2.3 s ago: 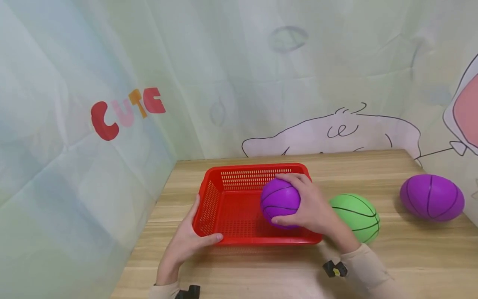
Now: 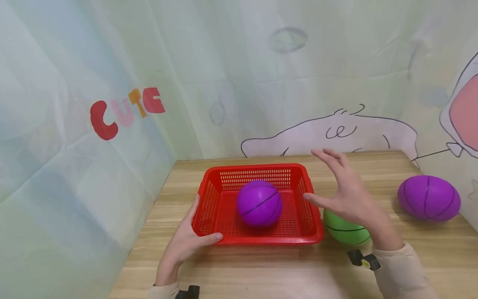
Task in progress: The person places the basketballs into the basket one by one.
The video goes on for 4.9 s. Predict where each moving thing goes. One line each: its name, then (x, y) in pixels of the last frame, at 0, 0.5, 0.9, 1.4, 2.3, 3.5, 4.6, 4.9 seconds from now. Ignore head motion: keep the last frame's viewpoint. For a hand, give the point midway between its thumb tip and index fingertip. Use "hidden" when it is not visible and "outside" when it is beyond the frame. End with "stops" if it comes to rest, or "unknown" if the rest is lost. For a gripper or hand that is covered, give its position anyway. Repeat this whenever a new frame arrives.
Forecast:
green mini basketball: (348, 223) (348, 223) (348, 223) (348, 223) (348, 223) (350, 219) (351, 208) (354, 196)
right hand: (298, 173) (344, 154) (371, 163) (368, 176) (350, 201) (340, 205) (340, 196) (344, 182)

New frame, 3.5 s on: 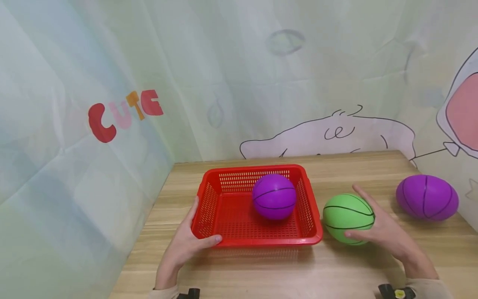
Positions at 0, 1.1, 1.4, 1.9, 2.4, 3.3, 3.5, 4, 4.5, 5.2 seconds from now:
green mini basketball: (350, 219) (350, 208) (353, 195) (346, 176) (328, 174) (279, 177) (269, 179) (247, 183) (234, 184) (228, 203)
right hand: (340, 206) (339, 196) (343, 182) (337, 167) (319, 163) (270, 167) (260, 170) (238, 173) (225, 174) (216, 192)

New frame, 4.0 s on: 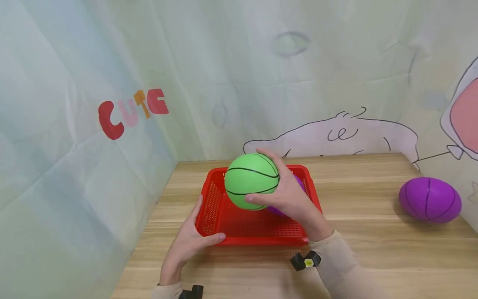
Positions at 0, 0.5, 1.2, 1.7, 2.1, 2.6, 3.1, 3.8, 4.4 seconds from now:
green mini basketball: (252, 181) (239, 182) (233, 202) (228, 213) (227, 216) (227, 215) (229, 214) (245, 214) (245, 214)
right hand: (243, 171) (230, 172) (221, 190) (216, 203) (217, 207) (218, 205) (222, 198) (248, 172) (317, 140)

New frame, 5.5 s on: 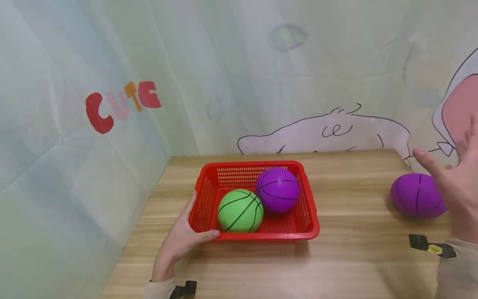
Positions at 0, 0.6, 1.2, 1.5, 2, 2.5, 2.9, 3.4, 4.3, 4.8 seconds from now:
purple mini basketball: (420, 195) (420, 195) (420, 195) (420, 195) (417, 194) (417, 194) (415, 194) (418, 194) (405, 169) (370, 151)
right hand: (434, 137) (447, 163) (430, 177) (422, 182) (407, 182) (404, 184) (402, 186) (407, 186) (395, 162) (362, 144)

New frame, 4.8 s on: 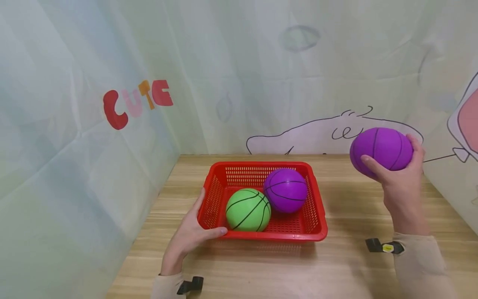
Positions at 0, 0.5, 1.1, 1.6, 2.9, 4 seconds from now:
purple mini basketball: (382, 154) (336, 145) (293, 144) (263, 145) (235, 167) (231, 173)
right hand: (374, 147) (328, 139) (287, 137) (256, 138) (225, 157) (258, 158)

